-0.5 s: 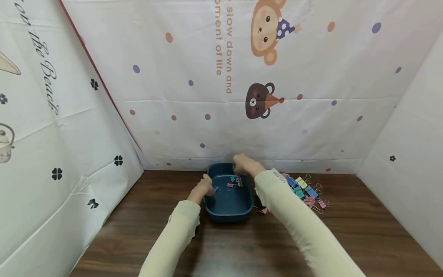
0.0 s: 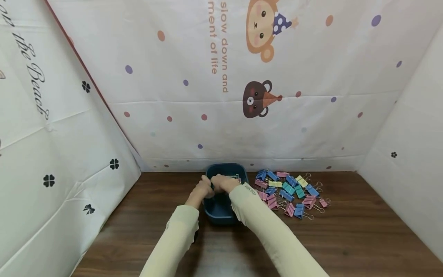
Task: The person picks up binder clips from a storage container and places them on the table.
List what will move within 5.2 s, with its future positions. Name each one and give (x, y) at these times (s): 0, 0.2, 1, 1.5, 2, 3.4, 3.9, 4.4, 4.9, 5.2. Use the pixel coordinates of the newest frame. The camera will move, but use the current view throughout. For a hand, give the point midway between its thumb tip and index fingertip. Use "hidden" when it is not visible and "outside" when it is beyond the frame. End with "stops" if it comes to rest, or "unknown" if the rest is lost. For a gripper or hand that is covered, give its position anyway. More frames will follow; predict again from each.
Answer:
right hand: (214, 193) (218, 191) (227, 192) (240, 193) unknown

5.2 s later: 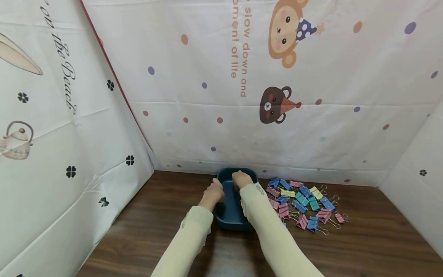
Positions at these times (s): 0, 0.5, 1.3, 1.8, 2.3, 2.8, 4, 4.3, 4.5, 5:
right hand: (238, 190) (240, 197) (249, 197) (266, 200) (290, 222) (298, 235) (294, 229) (292, 219) (283, 207) (250, 192)

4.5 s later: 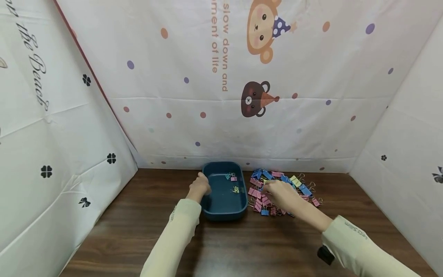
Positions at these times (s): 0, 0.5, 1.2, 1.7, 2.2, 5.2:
right hand: (265, 196) (234, 184) (226, 179) (229, 182) (229, 187) (283, 175)

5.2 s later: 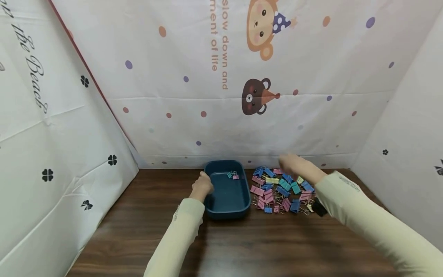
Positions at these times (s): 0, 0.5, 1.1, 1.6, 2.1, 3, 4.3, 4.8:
small teal binder clip: (230, 175) hidden hidden hidden hidden hidden hidden (319, 193)
right hand: (285, 173) (228, 170) (223, 173) (224, 174) (227, 180) (251, 169) (324, 192) (325, 190)

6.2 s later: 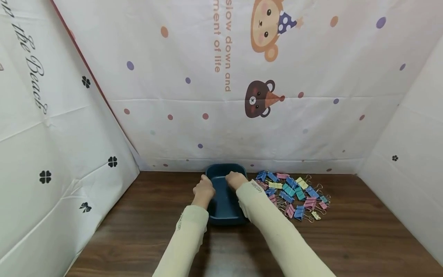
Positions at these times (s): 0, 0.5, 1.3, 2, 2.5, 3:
right hand: (233, 188) (233, 190) (242, 206) (267, 194) (311, 210) unknown

